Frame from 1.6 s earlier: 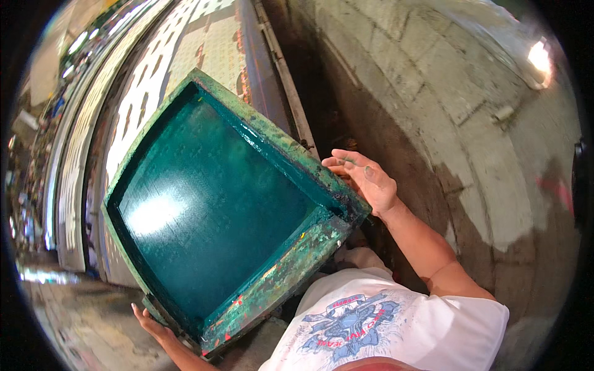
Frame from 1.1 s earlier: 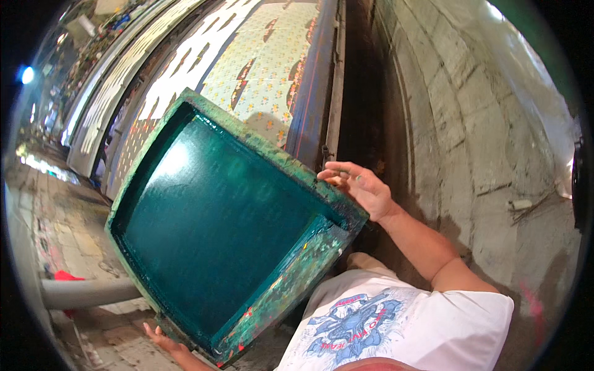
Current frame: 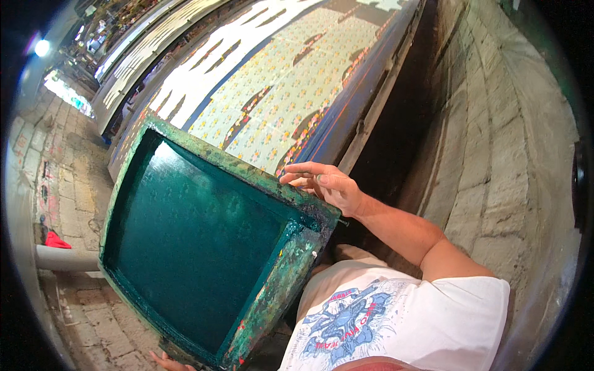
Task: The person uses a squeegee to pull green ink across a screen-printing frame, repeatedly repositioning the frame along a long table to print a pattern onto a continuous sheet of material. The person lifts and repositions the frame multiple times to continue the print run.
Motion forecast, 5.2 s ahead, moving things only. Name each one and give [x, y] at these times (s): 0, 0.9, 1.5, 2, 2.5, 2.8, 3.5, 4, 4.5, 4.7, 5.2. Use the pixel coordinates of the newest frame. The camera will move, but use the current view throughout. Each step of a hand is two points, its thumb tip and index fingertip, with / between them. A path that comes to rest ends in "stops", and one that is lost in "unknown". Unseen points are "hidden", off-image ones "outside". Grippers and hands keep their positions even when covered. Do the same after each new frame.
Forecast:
green screen-printing frame: [204, 239] [291, 122] [321, 67] [353, 49] [353, 32] [356, 28] [374, 19] [374, 12] [377, 5] stops
left hand: [151, 348]/[148, 347] [173, 297]/[162, 303] [193, 205]/[176, 219] [270, 137]/[248, 162] [314, 98]/[292, 124] [322, 78]/[303, 98] [374, 41]/[360, 52] [355, 29]/[341, 37] [359, 14]/[356, 24] [360, 11]/[361, 20] [360, 19]/[361, 27]
right hand: [321, 179]/[287, 168] [392, 57]/[364, 59] [403, 28]/[381, 29] [410, 23]/[391, 23] [399, 11]/[383, 13] [397, 8]/[382, 10] [405, 6]/[392, 7] outside/[390, 0] [403, 3]/[393, 5] [405, 6]/[396, 8] [406, 7]/[398, 9]

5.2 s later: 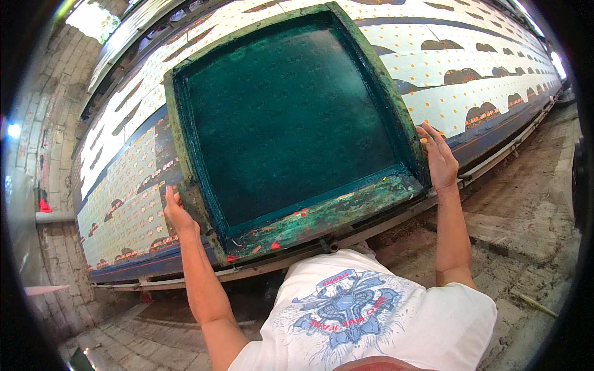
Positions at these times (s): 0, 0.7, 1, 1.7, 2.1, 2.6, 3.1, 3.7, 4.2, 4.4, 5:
green screen-printing frame: [292, 128] [293, 139] [275, 159] [275, 162] [273, 146] [274, 140] [275, 133] [275, 136] [270, 142] [271, 154] [283, 178]
paint-stained wooden squeegee: [323, 215] [320, 214] [314, 203] [325, 208] [304, 153] [268, 74] [263, 70] [257, 50] [275, 90] [293, 125] [320, 201]
left hand: [167, 189]/[184, 188] [179, 180]/[191, 182] [191, 174]/[196, 178] [193, 171]/[188, 170] [191, 177]/[186, 174] [188, 189]/[184, 187] [187, 190]/[184, 189] [189, 193]/[183, 193] [188, 180]/[185, 181] [190, 174]/[188, 176] [191, 168]/[191, 172]
right hand: [441, 143]/[423, 124] [347, 229]/[330, 217] [334, 207]/[319, 201] [345, 208]/[323, 203] [318, 148]/[297, 145] [276, 68]/[261, 66] [273, 65]/[258, 61] [271, 48]/[260, 45] [287, 85]/[276, 83] [305, 126]/[294, 120] [325, 212]/[318, 200]

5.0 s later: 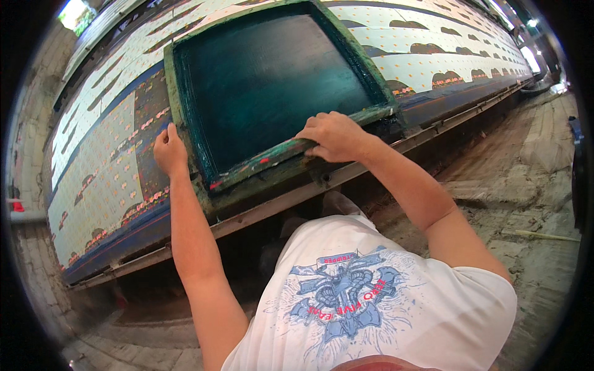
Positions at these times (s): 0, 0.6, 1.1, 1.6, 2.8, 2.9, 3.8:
green screen-printing frame: [274, 102] [308, 71] [295, 74] [339, 33] [475, 42] stops
paint-stained wooden squeegee: [302, 147] [319, 149] [319, 149] [319, 149] [319, 149] [319, 149] hidden
left hand: [171, 123]/[169, 131] [157, 134]/[158, 156] [155, 140]/[163, 158] [152, 140]/[159, 165] [162, 100]/[147, 98] [192, 60]/[176, 56] [444, 46]/[448, 37]
right hand: [309, 152]/[301, 141] [373, 88]/[368, 67] [384, 78]/[376, 71] [408, 62]/[400, 59] [529, 89]/[533, 95] [553, 93]/[556, 97] unknown

